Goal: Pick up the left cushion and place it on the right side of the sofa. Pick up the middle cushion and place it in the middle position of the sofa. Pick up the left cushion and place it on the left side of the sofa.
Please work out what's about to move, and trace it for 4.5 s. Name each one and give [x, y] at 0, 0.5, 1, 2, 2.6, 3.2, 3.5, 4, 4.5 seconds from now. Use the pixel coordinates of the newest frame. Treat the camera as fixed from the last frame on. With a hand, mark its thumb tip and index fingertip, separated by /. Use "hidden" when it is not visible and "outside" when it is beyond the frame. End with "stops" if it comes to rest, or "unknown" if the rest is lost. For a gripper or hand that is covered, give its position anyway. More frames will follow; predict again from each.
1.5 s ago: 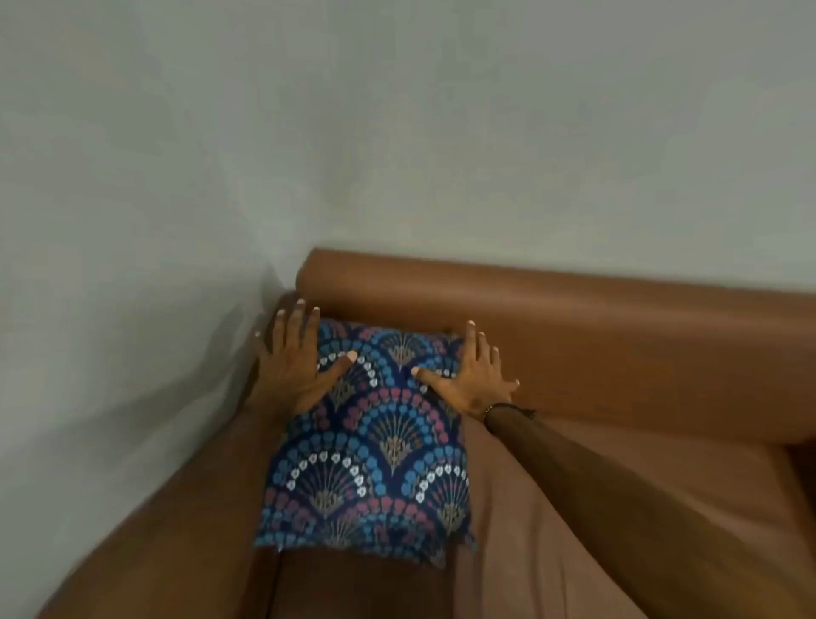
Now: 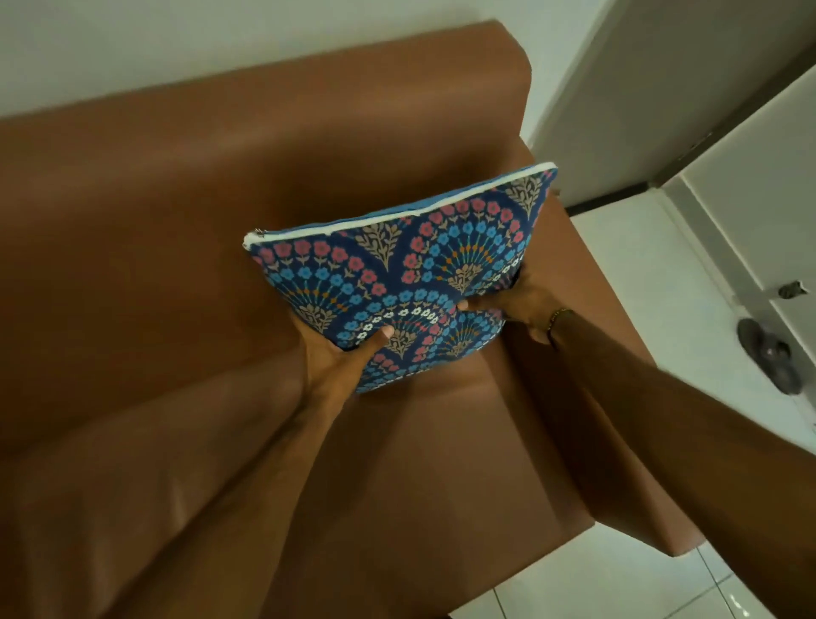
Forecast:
blue floral patterned cushion: [411, 281] [444, 278] stops
blue floral patterned cushion: hidden outside outside [145, 364] [248, 350] stops

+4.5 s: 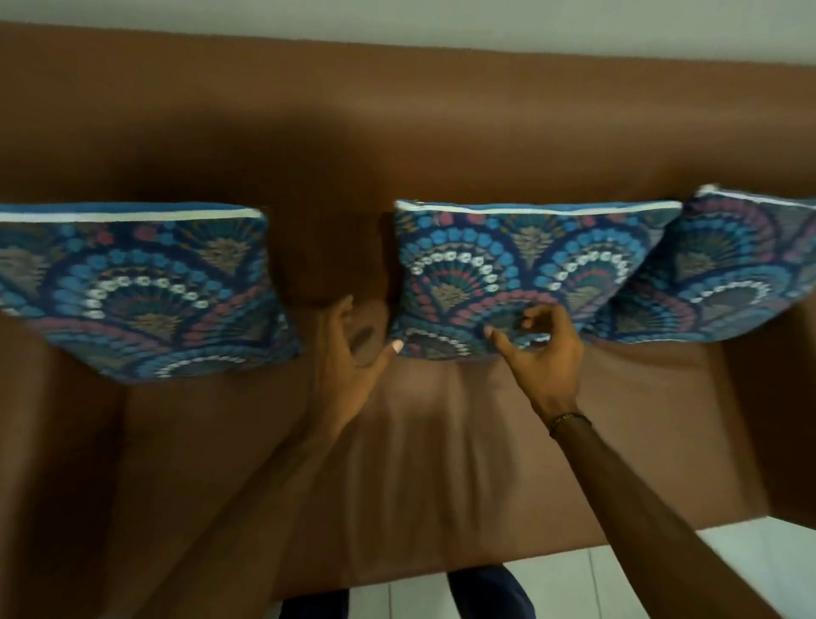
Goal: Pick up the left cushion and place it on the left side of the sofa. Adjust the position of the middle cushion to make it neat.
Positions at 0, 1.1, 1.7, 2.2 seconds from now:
blue floral patterned cushion: [708, 268] [708, 268] [680, 265] [665, 262]
blue floral patterned cushion: [516, 274] [477, 275] [515, 273] [515, 273]
left hand: [397, 346]/[350, 300] [497, 328]/[468, 300] [721, 292]/[656, 241] [720, 293]/[655, 250]
right hand: [488, 330]/[523, 323] [557, 312]/[597, 272] [792, 279]/outside [775, 275]/[795, 260]

